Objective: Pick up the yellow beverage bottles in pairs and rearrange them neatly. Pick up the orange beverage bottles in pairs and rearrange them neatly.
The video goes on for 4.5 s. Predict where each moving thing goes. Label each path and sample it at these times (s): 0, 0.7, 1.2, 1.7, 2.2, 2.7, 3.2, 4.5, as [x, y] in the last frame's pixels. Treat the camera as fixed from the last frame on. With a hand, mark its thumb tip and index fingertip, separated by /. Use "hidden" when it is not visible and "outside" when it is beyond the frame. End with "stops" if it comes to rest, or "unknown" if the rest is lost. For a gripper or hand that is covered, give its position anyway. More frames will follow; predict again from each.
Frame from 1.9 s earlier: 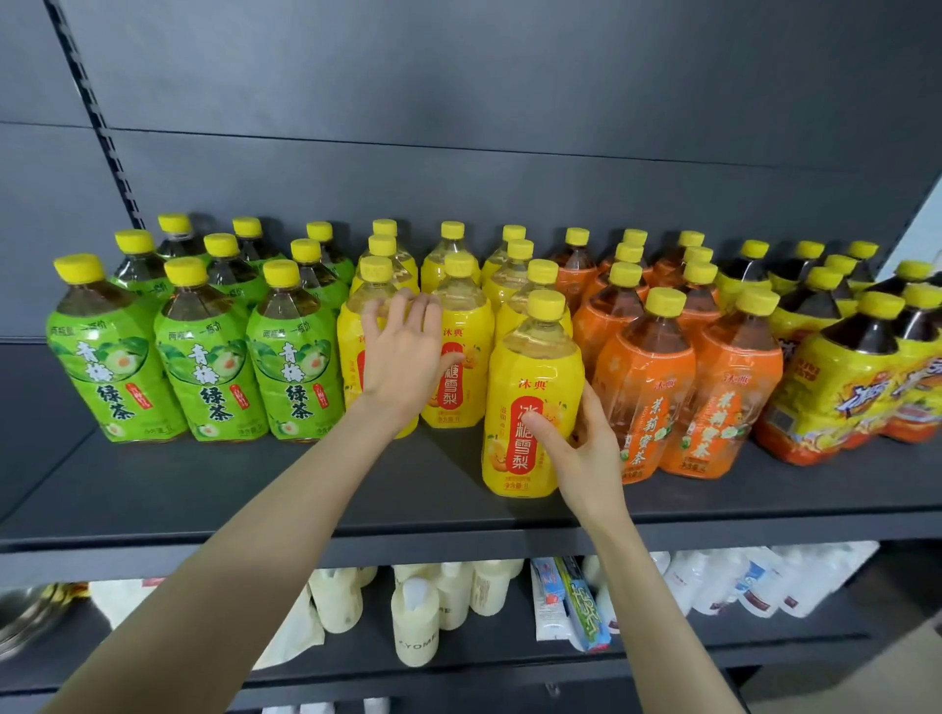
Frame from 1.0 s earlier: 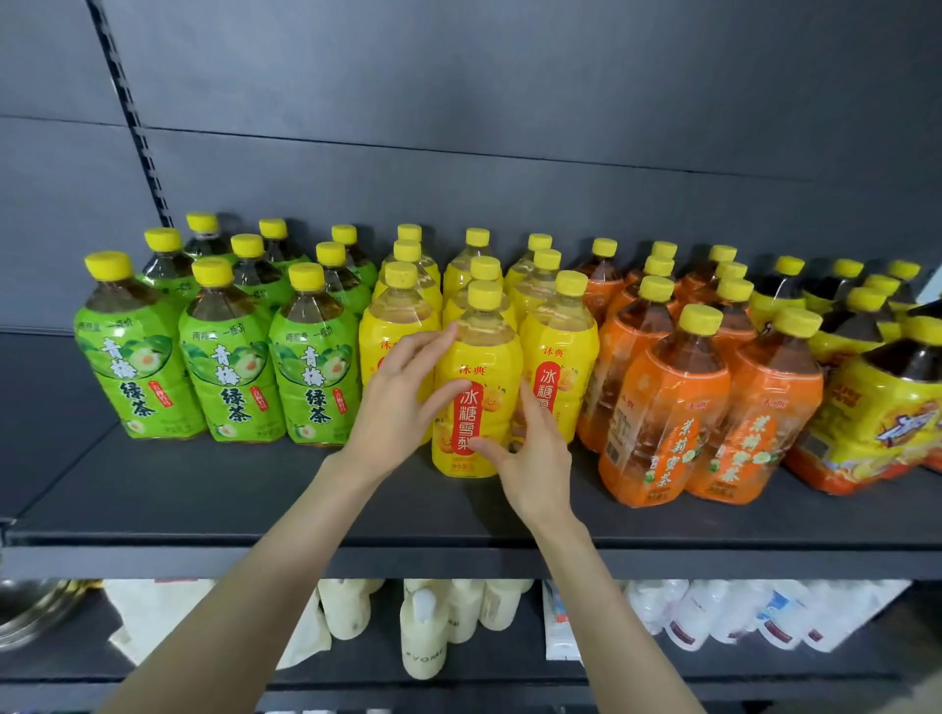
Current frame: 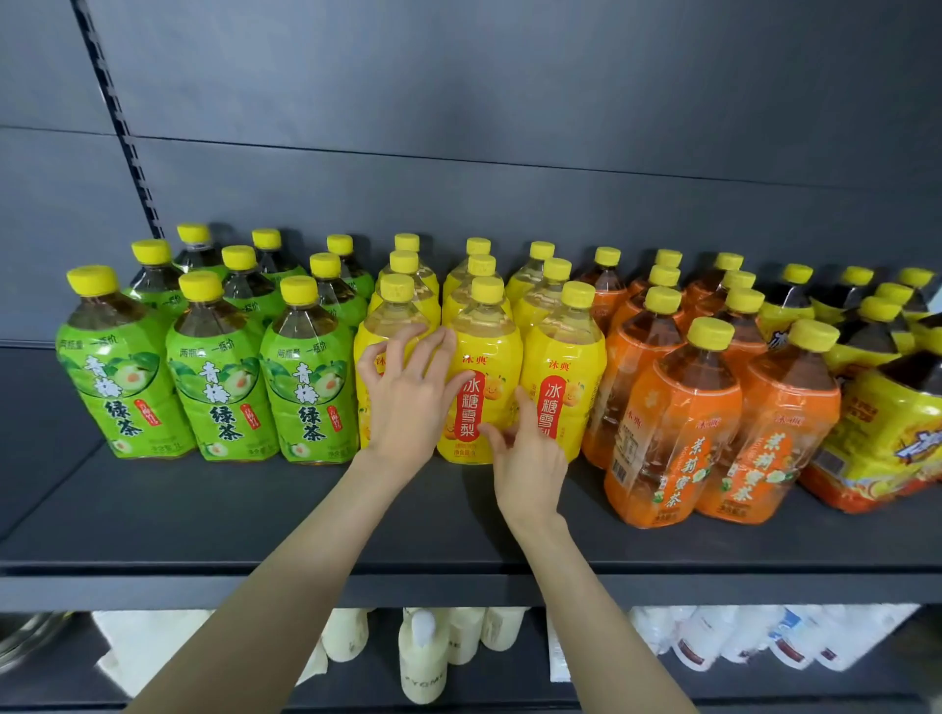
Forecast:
yellow pear drink bottle: [386, 353] [397, 372] [397, 373] [388, 365] stops
orange jasmine tea bottle: [673, 430] [673, 430] [673, 430] [673, 430] [673, 430] [681, 426] [705, 425] [709, 430]
orange jasmine tea bottle: [771, 427] [771, 427] [771, 427] [771, 427] [771, 427] [781, 425] [815, 424] [859, 398]
left hand: [468, 362]/[440, 331] [430, 414]/[383, 364] [427, 415]/[384, 364] [460, 432]/[453, 422] [655, 422]/[617, 401] [731, 431]/[623, 388] [741, 433]/[659, 391] [712, 430]/[652, 389]
right hand: [480, 418]/[518, 385] [515, 419]/[584, 369] [538, 423]/[583, 370] [596, 429]/[599, 416] [764, 429]/[762, 421] [771, 425]/[806, 389] [808, 424]/[823, 393] [779, 445]/[795, 408]

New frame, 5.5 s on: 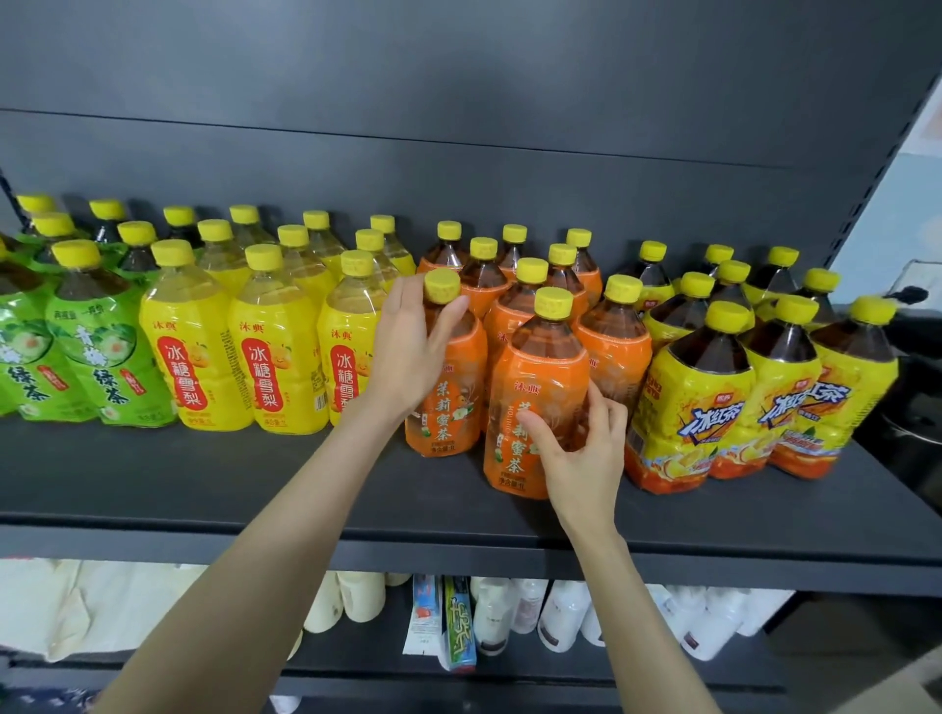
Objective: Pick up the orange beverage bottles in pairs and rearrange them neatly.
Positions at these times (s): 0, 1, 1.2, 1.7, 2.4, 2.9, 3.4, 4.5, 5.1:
orange jasmine tea bottle: [536, 397] [444, 374] [443, 376] [443, 376] [443, 376] [443, 376] [443, 371] [455, 281] [455, 281]
orange jasmine tea bottle: [446, 368] [357, 403] [353, 410] [353, 410] [353, 410] [353, 410] [358, 401] [414, 388] [442, 364]
orange jasmine tea bottle: [483, 287] [483, 287] [483, 287] [481, 294] [514, 294] [522, 284] stops
left hand: [459, 291]/[442, 284] [357, 303]/[330, 276] [400, 235]/[390, 223] [501, 255]/[469, 256] [532, 260]/[532, 256] [467, 224]/[474, 228] [377, 336]/[345, 289] [378, 360]/[357, 323] [419, 364]/[397, 331]
right hand: [523, 411]/[581, 375] [434, 385]/[484, 358] [492, 323]/[518, 307] [503, 282]/[533, 255] [511, 279]/[515, 244] [505, 257]/[511, 232] [430, 378]/[471, 304] [424, 458]/[456, 388] [448, 416]/[478, 385]

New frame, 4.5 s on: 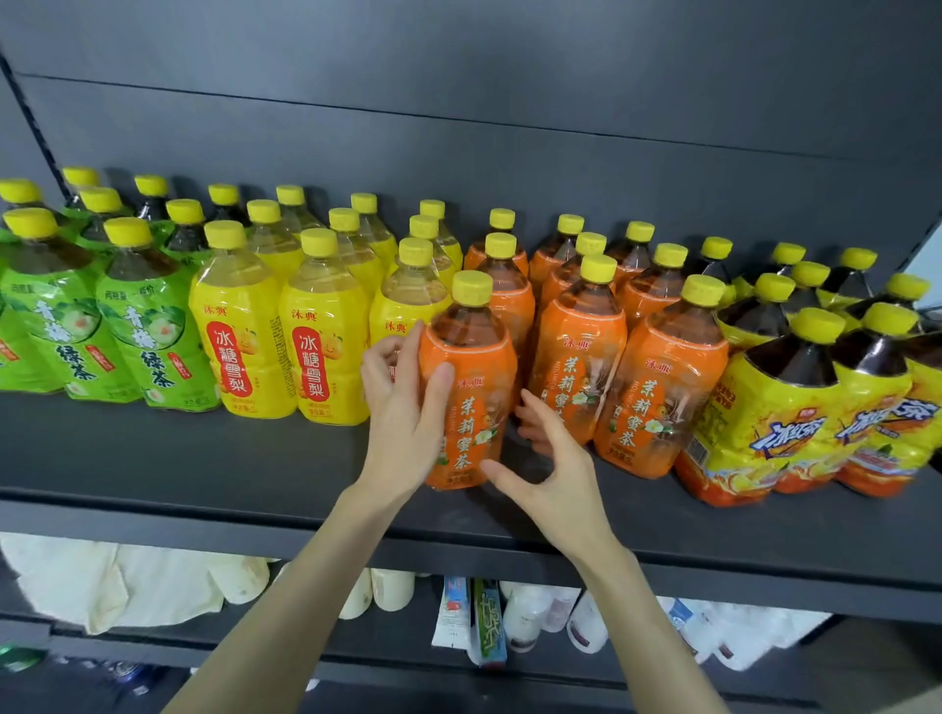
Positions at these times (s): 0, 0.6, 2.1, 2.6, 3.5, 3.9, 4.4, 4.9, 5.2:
orange jasmine tea bottle: [664, 383] [664, 383] [668, 372] [664, 361] [670, 355] stops
orange jasmine tea bottle: [467, 386] [491, 360] [487, 334] [487, 335] [496, 347] stops
orange jasmine tea bottle: [652, 291] [652, 291] [652, 291] [652, 291] [639, 289] [629, 289] stops
left hand: [442, 357]/[415, 317] [476, 362]/[453, 326] [586, 366]/[566, 281] [589, 363]/[568, 292] [611, 251]/[590, 247] [595, 245]/[579, 244] [638, 213]/[617, 208] [588, 373]/[614, 246] [586, 363]/[608, 243]
right hand: [481, 461]/[515, 389] [500, 416]/[531, 385] [671, 399]/[718, 324] [693, 361]/[718, 304] [644, 256]/[653, 238] [629, 253]/[638, 242] [654, 261]/[670, 223] [664, 372]/[687, 251] [662, 369]/[684, 254]

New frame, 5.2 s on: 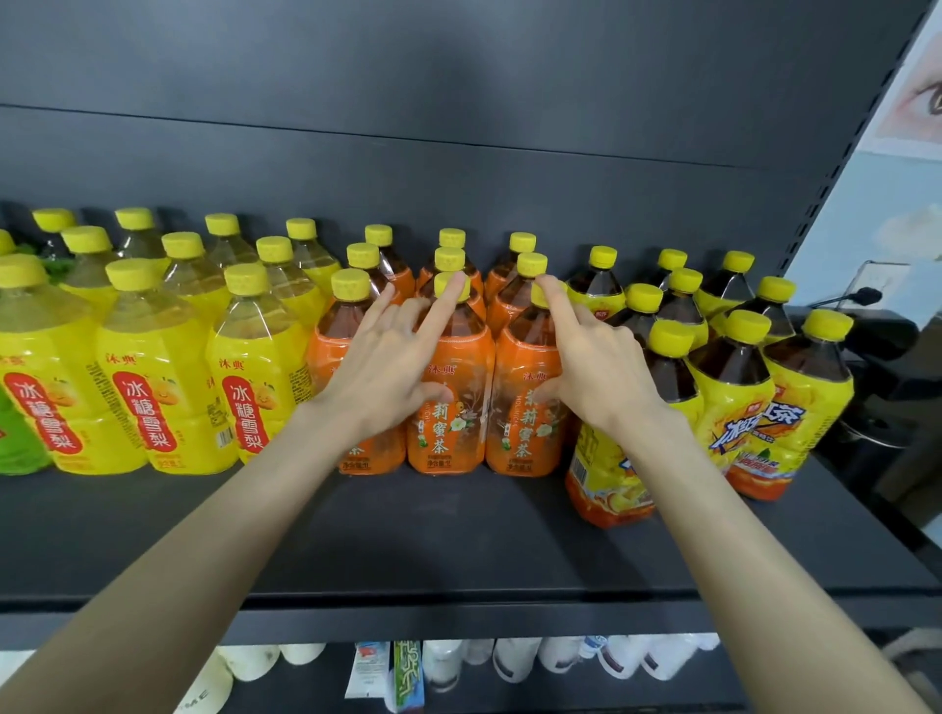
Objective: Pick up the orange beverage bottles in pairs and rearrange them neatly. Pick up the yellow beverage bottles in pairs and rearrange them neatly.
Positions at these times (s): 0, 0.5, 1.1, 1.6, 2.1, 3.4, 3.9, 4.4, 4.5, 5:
yellow iced tea bottle: [630, 449] [630, 449] [630, 449] [654, 429] [606, 456] [525, 442] [522, 441] [524, 441] [525, 444] [624, 438]
yellow iced tea bottle: [729, 400] [729, 400] [729, 400] [733, 419] [727, 414] [716, 412] stops
yellow iced tea bottle: [633, 322] [633, 322] [633, 322] [633, 322] [633, 322] [598, 364] [595, 357] [591, 346] [593, 346] [583, 311]
left hand: [455, 390]/[455, 263] [458, 357]/[440, 300] [669, 383]/[626, 347] [684, 398]/[617, 355] [648, 424]/[569, 379] [558, 421]/[489, 371] [557, 421]/[486, 371] [558, 420]/[488, 369] [558, 421]/[491, 370] [637, 408]/[599, 361]
right hand: [539, 389]/[546, 269] [573, 340]/[597, 278] [769, 387]/[760, 371] [727, 397]/[772, 331] [723, 392]/[774, 350] [613, 339]/[647, 315] [607, 355]/[639, 360] [613, 355]/[634, 356] [617, 358]/[637, 358] [633, 472]/[647, 427]

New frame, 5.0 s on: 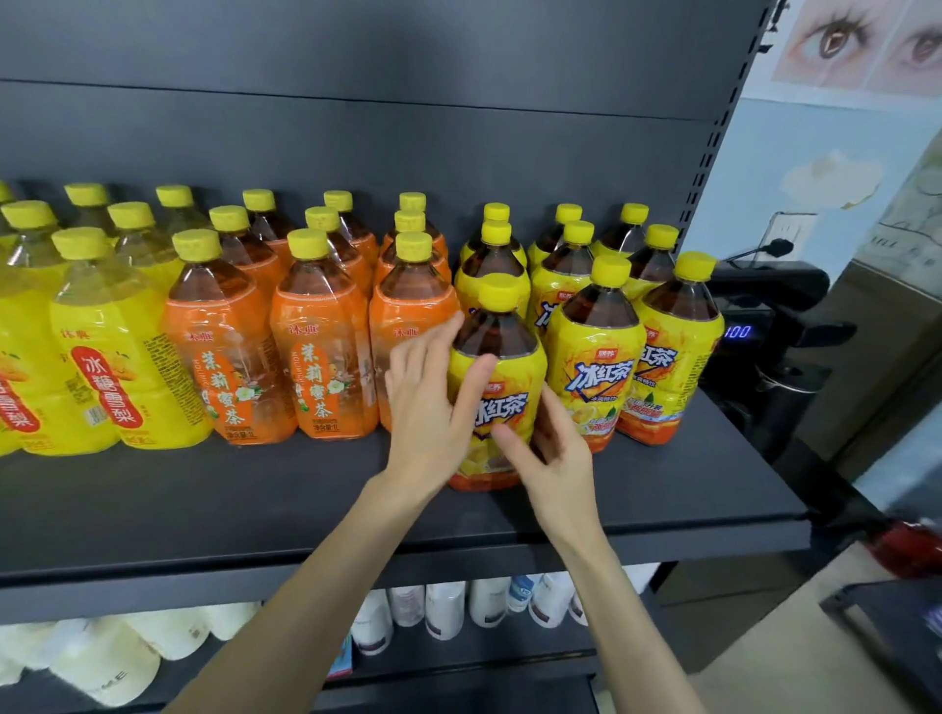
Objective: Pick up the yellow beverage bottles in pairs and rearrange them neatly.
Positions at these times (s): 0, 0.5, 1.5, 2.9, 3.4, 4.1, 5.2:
yellow iced tea bottle: [495, 387] [508, 363] [506, 323] [554, 335] stops
yellow iced tea bottle: [593, 358] [593, 358] [591, 359] [600, 340] stops
yellow iced tea bottle: [673, 353] [673, 353] [673, 353] [666, 339] [655, 340] [665, 338] [675, 337]
left hand: [485, 352]/[460, 310] [509, 345]/[483, 292] [574, 355]/[552, 309] [612, 367]/[582, 285] [602, 365]/[569, 287] [618, 355]/[582, 280] [596, 236]/[583, 222]
right hand: [498, 419]/[521, 376] [507, 403]/[547, 375] [643, 378]/[674, 368] [680, 355]/[696, 311] [669, 359]/[682, 314] [680, 356]/[690, 311] [654, 318]/[699, 262]

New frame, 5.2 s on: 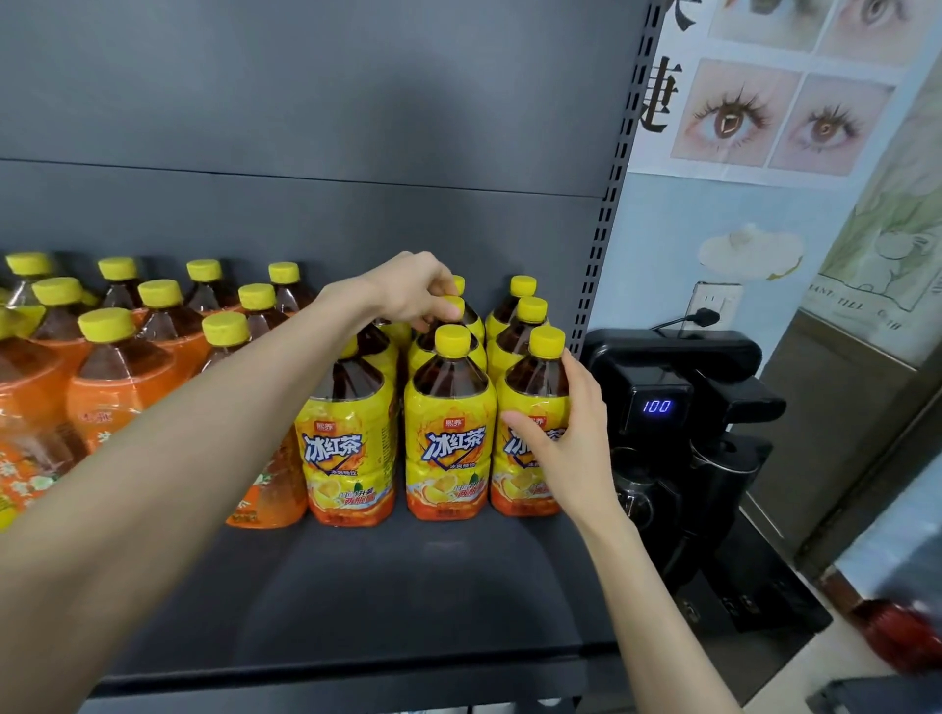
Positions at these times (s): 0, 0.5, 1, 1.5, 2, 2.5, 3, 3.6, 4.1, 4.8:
yellow iced tea bottle: [349, 437] [349, 437] [349, 437] [349, 437] [349, 437] [324, 436] [336, 432] [318, 433] [322, 429] [329, 440]
yellow iced tea bottle: [375, 349] [375, 349] [375, 349] [375, 349] [375, 349] [375, 349] [375, 349] [356, 348] [360, 345] [328, 334]
left hand: [459, 313]/[455, 297] [460, 289]/[448, 273] [444, 474]/[434, 398] [450, 462]/[441, 394] [441, 462]/[428, 403] [348, 480]/[313, 400] [359, 483]/[330, 407] [345, 298]/[358, 277] [364, 318]/[367, 306] [331, 366]/[326, 318]
right hand: [505, 407]/[560, 346] [509, 417]/[581, 360] [512, 440]/[585, 381] [520, 430]/[584, 375] [518, 440]/[597, 383] [421, 470]/[472, 402] [425, 471]/[475, 405] [321, 377]/[364, 313] [318, 406]/[361, 308] [420, 433]/[453, 378]

